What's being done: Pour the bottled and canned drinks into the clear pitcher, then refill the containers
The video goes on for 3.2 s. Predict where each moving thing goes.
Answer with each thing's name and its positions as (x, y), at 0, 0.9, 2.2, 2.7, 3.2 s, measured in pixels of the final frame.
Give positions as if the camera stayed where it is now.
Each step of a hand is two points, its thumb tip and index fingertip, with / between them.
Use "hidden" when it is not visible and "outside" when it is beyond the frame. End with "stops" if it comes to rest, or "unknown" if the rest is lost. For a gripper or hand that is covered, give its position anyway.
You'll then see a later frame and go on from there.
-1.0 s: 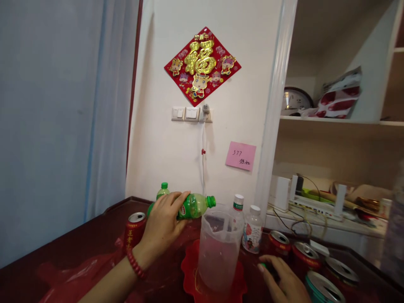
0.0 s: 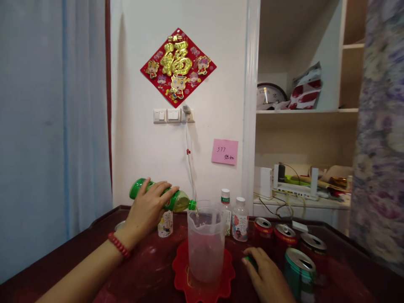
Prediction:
green plastic tea bottle: (162, 196) (184, 183) (199, 196) (191, 269) (182, 296)
green bottle cap: (249, 259) (249, 259) hidden (242, 263) (231, 288)
left hand: (158, 201)/(177, 188) (172, 187)/(194, 185) (190, 206)/(191, 180) (186, 296)/(195, 237) outside/(198, 261)

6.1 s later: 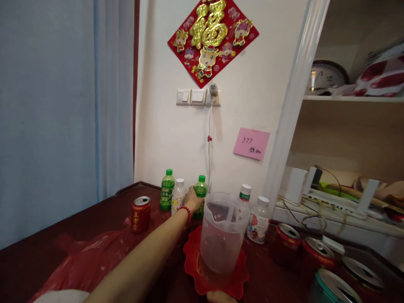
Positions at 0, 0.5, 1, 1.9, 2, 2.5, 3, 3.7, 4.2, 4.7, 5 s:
clear tea bottle with green neck band: (242, 209) (242, 209) (242, 209) (247, 192) (252, 187) (339, 253) (305, 240) (253, 298) (215, 241) (193, 207) (184, 194)
white bottle cap: (246, 188) (246, 188) (246, 188) (246, 170) (252, 164) (306, 173) (301, 161) outside outside (352, 280) (367, 274)

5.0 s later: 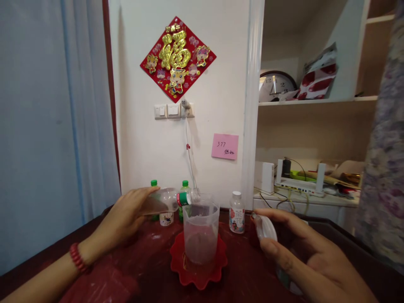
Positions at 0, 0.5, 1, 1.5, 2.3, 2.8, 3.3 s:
clear tea bottle with green neck band: (164, 201) (166, 192) (172, 185) (185, 182) (188, 186) (175, 202) (183, 239)
white bottle cap: (266, 231) (276, 225) (278, 225) (284, 225) (288, 226) (252, 221) (229, 244)
left hand: (147, 209)/(159, 189) (149, 191)/(166, 181) (153, 177)/(175, 174) (178, 169)/(195, 173) (176, 176)/(196, 178) (161, 215)/(170, 188) (164, 252)/(178, 216)
right hand: (262, 234)/(249, 213) (273, 232)/(262, 208) (273, 227)/(264, 208) (277, 226)/(268, 206) (285, 227)/(272, 205) (249, 224)/(246, 207) (234, 253)/(226, 234)

